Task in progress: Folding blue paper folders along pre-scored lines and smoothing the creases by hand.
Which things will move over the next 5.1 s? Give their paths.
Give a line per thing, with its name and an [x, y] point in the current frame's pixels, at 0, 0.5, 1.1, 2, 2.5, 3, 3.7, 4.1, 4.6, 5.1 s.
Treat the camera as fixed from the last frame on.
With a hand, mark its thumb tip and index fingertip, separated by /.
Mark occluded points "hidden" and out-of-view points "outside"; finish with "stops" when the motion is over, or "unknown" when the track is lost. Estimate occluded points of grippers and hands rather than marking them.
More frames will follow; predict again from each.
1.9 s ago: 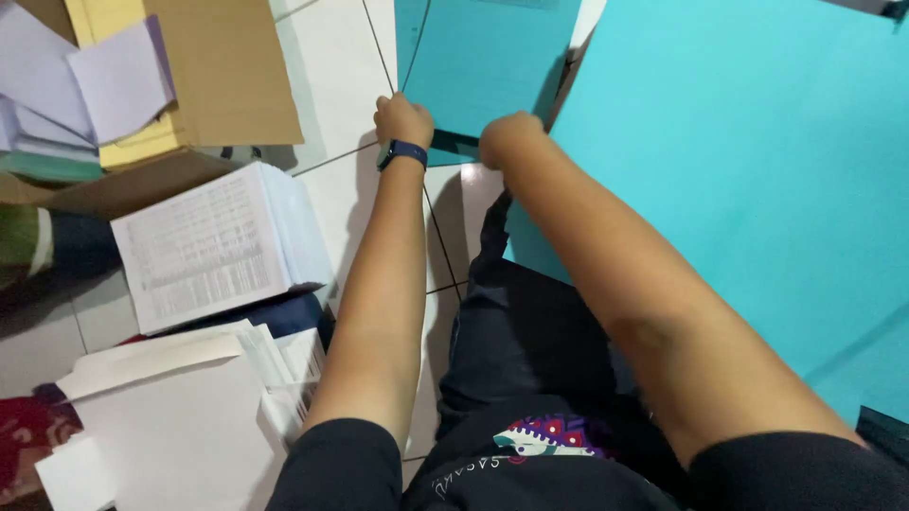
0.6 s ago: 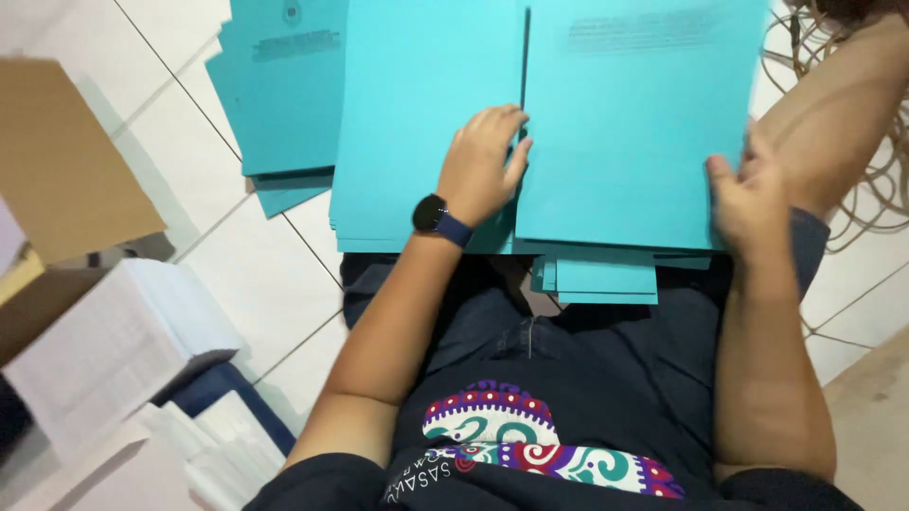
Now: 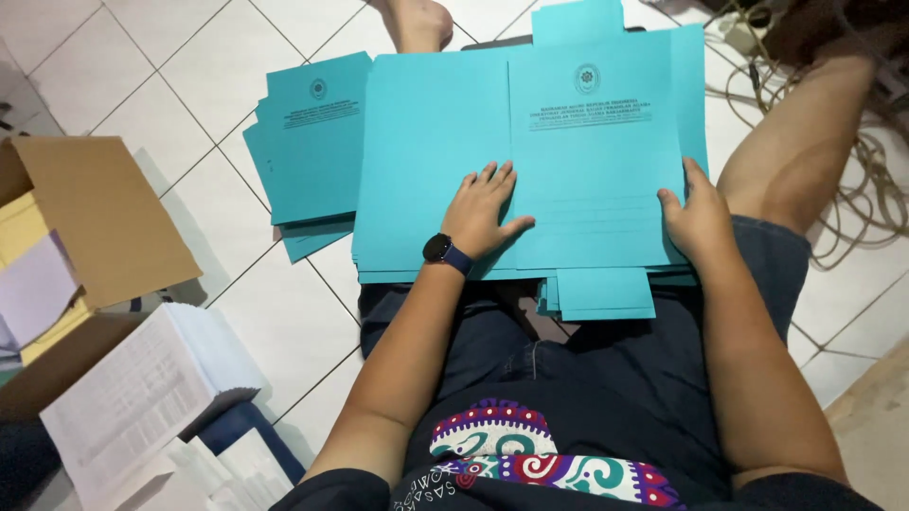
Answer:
blue paper folder with printed emblem: [596, 156] [595, 153] [589, 148] [537, 155] stops
left hand: [533, 222]/[513, 172] [531, 222]/[516, 172] [529, 232]/[519, 184] [448, 200]/[460, 174] [520, 134]/[522, 98] [522, 154]/[519, 123] [525, 158]/[519, 126] [541, 162]/[523, 124] [543, 165]/[526, 125] [535, 161]/[521, 123]
right hand: [662, 194]/[687, 163] [662, 199]/[683, 186] [673, 187]/[683, 170] [509, 250]/[504, 200] [516, 239]/[511, 203] [589, 201]/[616, 171] [696, 210]/[691, 158] [653, 181]/[660, 135] [630, 134]/[660, 95] [637, 169]/[663, 126]

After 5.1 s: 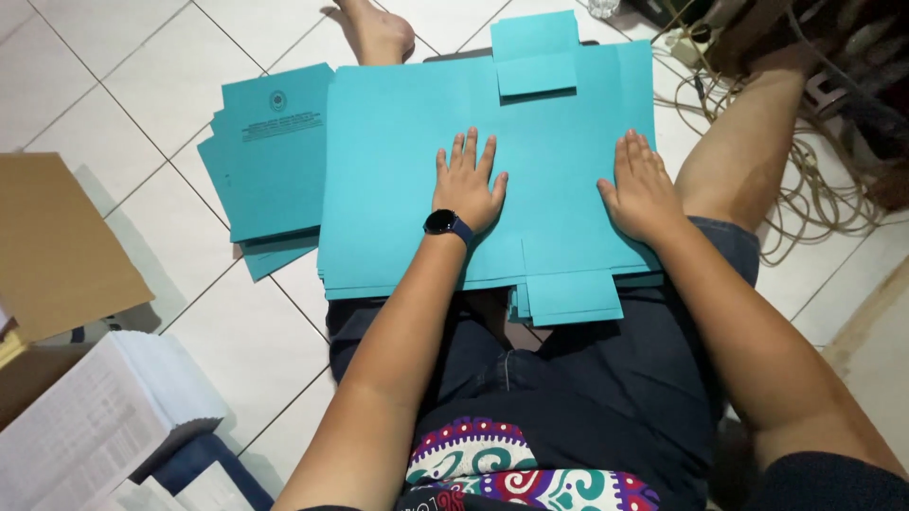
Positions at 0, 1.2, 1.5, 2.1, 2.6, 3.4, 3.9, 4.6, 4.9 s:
left hand: [503, 173]/[487, 136] [496, 181]/[481, 143] [499, 178]/[485, 139] [499, 177]/[483, 138] [498, 176]/[482, 138] [503, 166]/[484, 132] [539, 86]/[518, 49] [517, 160]/[484, 123] [505, 228]/[473, 190]
right hand: [603, 179]/[625, 136] [579, 119]/[598, 79] [571, 149]/[587, 103] [532, 316]/[526, 217] [531, 318]/[520, 219] [527, 248]/[560, 196] [528, 254]/[560, 200] [523, 252]/[558, 201] [529, 248]/[568, 201]

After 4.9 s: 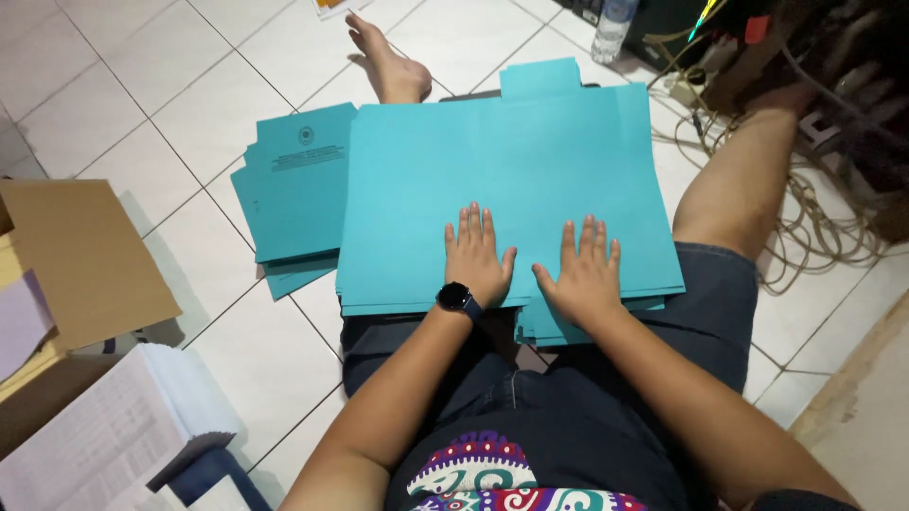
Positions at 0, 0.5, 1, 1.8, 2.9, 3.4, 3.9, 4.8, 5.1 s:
blue paper folder with printed emblem: [303, 183] [303, 183] [303, 183] [303, 183] [303, 183] [303, 183] [303, 183] [306, 160] [302, 161]
left hand: [515, 247]/[486, 213] [513, 249]/[487, 214] [513, 253]/[486, 214] [523, 164]/[482, 130] [543, 278]/[499, 218] [541, 296]/[499, 219] [463, 244]/[454, 224] [269, 233]/[259, 238] [263, 232]/[253, 234]
right hand: [536, 267]/[573, 226] [539, 182]/[586, 149] [554, 133]/[591, 98] [580, 191]/[618, 157] [564, 146]/[602, 110] [583, 282]/[587, 193] [530, 261]/[544, 199] [354, 256]/[351, 249] [356, 260]/[353, 247]

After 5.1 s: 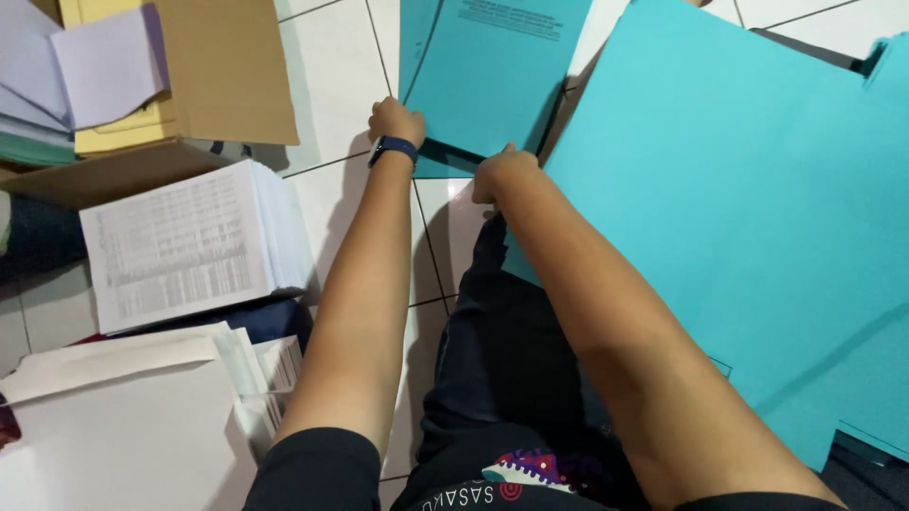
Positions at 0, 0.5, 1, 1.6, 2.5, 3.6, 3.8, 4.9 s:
blue paper folder with printed emblem: [497, 54] [491, 43] [870, 160] [849, 270] [847, 267] [816, 266] [747, 236] [720, 227]
left hand: [414, 120]/[401, 115] [409, 71]/[416, 68] [714, 258]/[676, 253] [730, 306]/[743, 262] [728, 328]/[728, 257] outside [726, 264]/[756, 219] [694, 251]/[707, 207]
right hand: [505, 202]/[501, 181] [472, 154]/[479, 140] outside outside outside [694, 304]/[695, 263] [687, 309]/[696, 266] [717, 167]/[754, 127]

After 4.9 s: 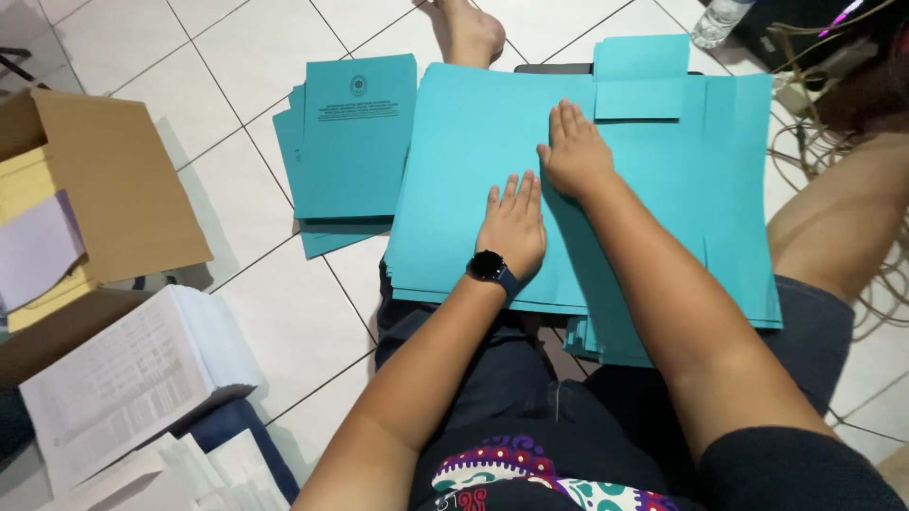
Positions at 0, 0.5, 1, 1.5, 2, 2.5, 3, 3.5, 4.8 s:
left hand: [538, 213]/[535, 178] [532, 216]/[536, 178] [574, 187]/[565, 150] [570, 236]/[563, 196] [570, 164]/[568, 131] [581, 167]/[570, 128] [584, 214]/[573, 177] stops
right hand: [540, 146]/[557, 109] [545, 186]/[557, 146] [552, 292]/[560, 245] [588, 248]/[591, 208] [588, 249]/[594, 209] [588, 247]/[595, 207] [601, 249]/[614, 247] [634, 252]/[642, 256] [651, 248]/[698, 212]

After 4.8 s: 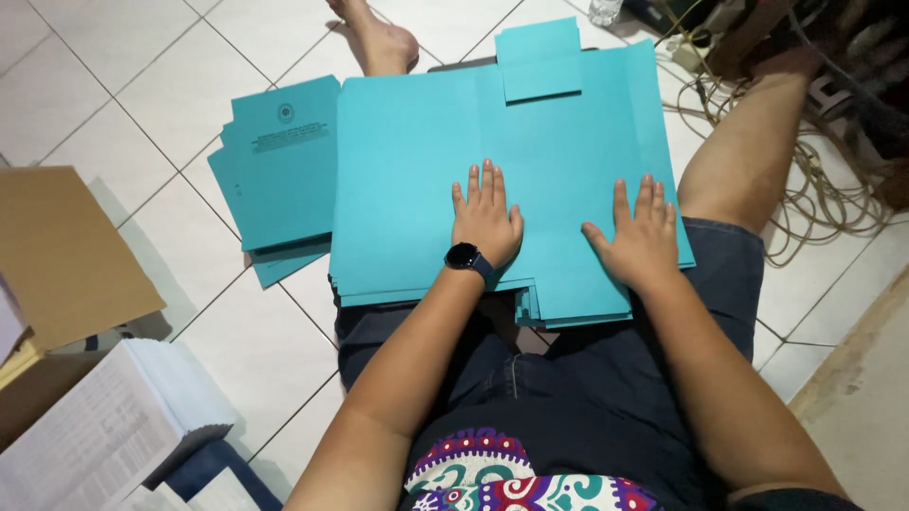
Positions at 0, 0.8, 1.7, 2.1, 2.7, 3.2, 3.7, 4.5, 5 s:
blue paper folder with printed emblem: [504, 173] [503, 175] [499, 172] [497, 182] [489, 188] [496, 173] [507, 180] [512, 181] [499, 177]
left hand: [514, 210]/[497, 172] [567, 288]/[541, 196] [563, 290]/[544, 194] [564, 293]/[544, 199] [558, 301]/[538, 206] [557, 246]/[544, 195] [557, 119]/[546, 95] [543, 127]/[528, 91] [513, 250]/[498, 211]
right hand: [583, 227]/[621, 187] [590, 221]/[628, 176] [585, 153]/[621, 109] [582, 143]/[614, 104] [573, 115]/[601, 79] [566, 242]/[599, 203] [566, 248]/[590, 209] [566, 246]/[590, 208] [561, 244]/[581, 207]

